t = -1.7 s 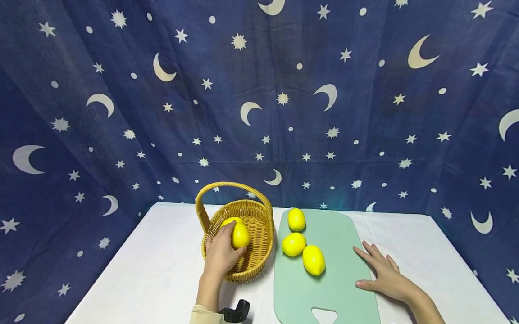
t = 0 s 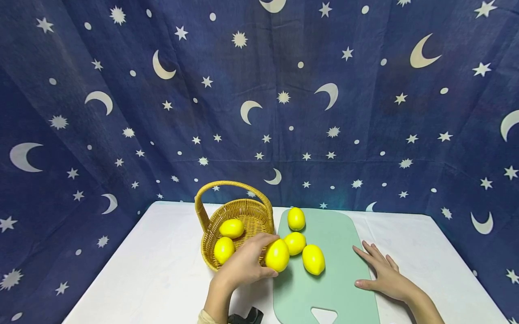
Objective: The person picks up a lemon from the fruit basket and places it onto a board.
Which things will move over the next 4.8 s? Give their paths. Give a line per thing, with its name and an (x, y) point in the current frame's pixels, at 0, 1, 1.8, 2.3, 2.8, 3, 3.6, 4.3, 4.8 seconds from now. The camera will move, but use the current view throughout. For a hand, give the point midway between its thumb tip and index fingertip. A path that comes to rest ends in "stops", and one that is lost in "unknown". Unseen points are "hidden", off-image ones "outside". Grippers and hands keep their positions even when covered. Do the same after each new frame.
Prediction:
yellow lemon: (277, 256) (287, 268) (289, 271) stops
left hand: (280, 257) (291, 270) (292, 274) (293, 275) unknown

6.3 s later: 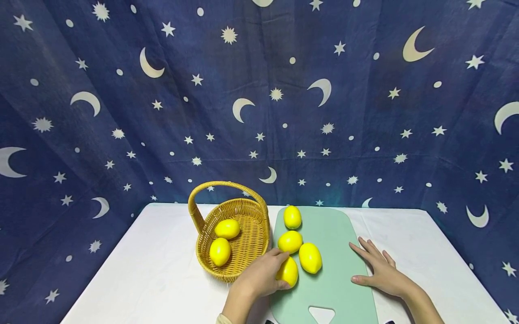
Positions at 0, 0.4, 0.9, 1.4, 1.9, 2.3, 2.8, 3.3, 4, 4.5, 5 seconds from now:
yellow lemon: (220, 251) (220, 251) (220, 251) (222, 252) (225, 253) (229, 251) (234, 248) (236, 248) stops
left hand: (292, 273) (290, 270) (264, 246) (239, 249) (227, 252) (230, 250) (238, 247) stops

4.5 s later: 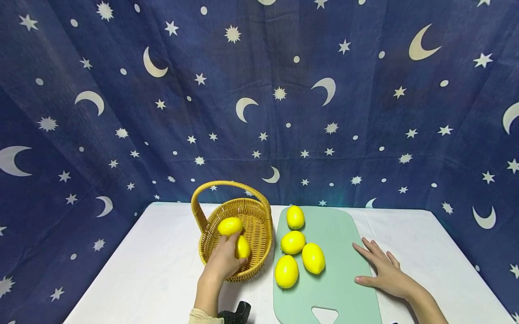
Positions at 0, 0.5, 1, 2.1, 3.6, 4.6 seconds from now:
yellow lemon: (242, 248) (243, 247) hidden (243, 248) (246, 249) (278, 256)

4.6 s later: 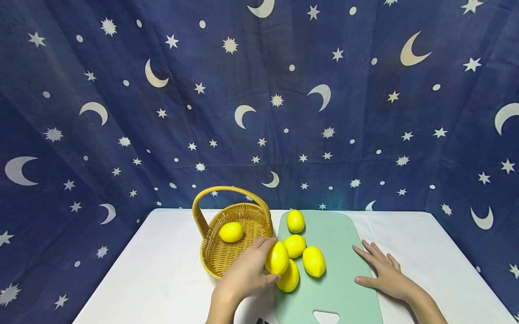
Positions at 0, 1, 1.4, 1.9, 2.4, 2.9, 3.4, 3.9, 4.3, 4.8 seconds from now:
yellow lemon: (277, 258) (309, 232) (311, 233) (313, 236) (314, 239) (315, 243) (314, 242) (312, 240) (315, 243) (315, 246)
yellow lemon: (314, 262) (314, 262) (314, 262) (314, 262) (317, 269) (318, 273) (318, 273) (319, 274) (326, 272) (341, 267)
left hand: (281, 260) (311, 233) (312, 234) (317, 238) (318, 240) (319, 242) (317, 242) (314, 240) (317, 244) (319, 247)

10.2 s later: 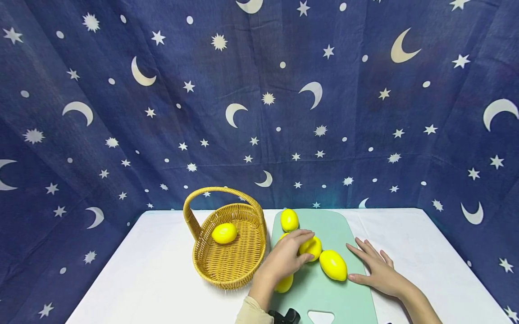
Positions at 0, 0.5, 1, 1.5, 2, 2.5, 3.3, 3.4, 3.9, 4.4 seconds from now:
yellow lemon: (225, 233) (225, 233) (225, 233) (225, 233) (225, 233) (228, 231) (229, 233) (229, 234) (231, 237) (232, 241)
left hand: (316, 245) (307, 243) (263, 235) (239, 218) (234, 221) (234, 224) (234, 225) (234, 225) (234, 227) (236, 229)

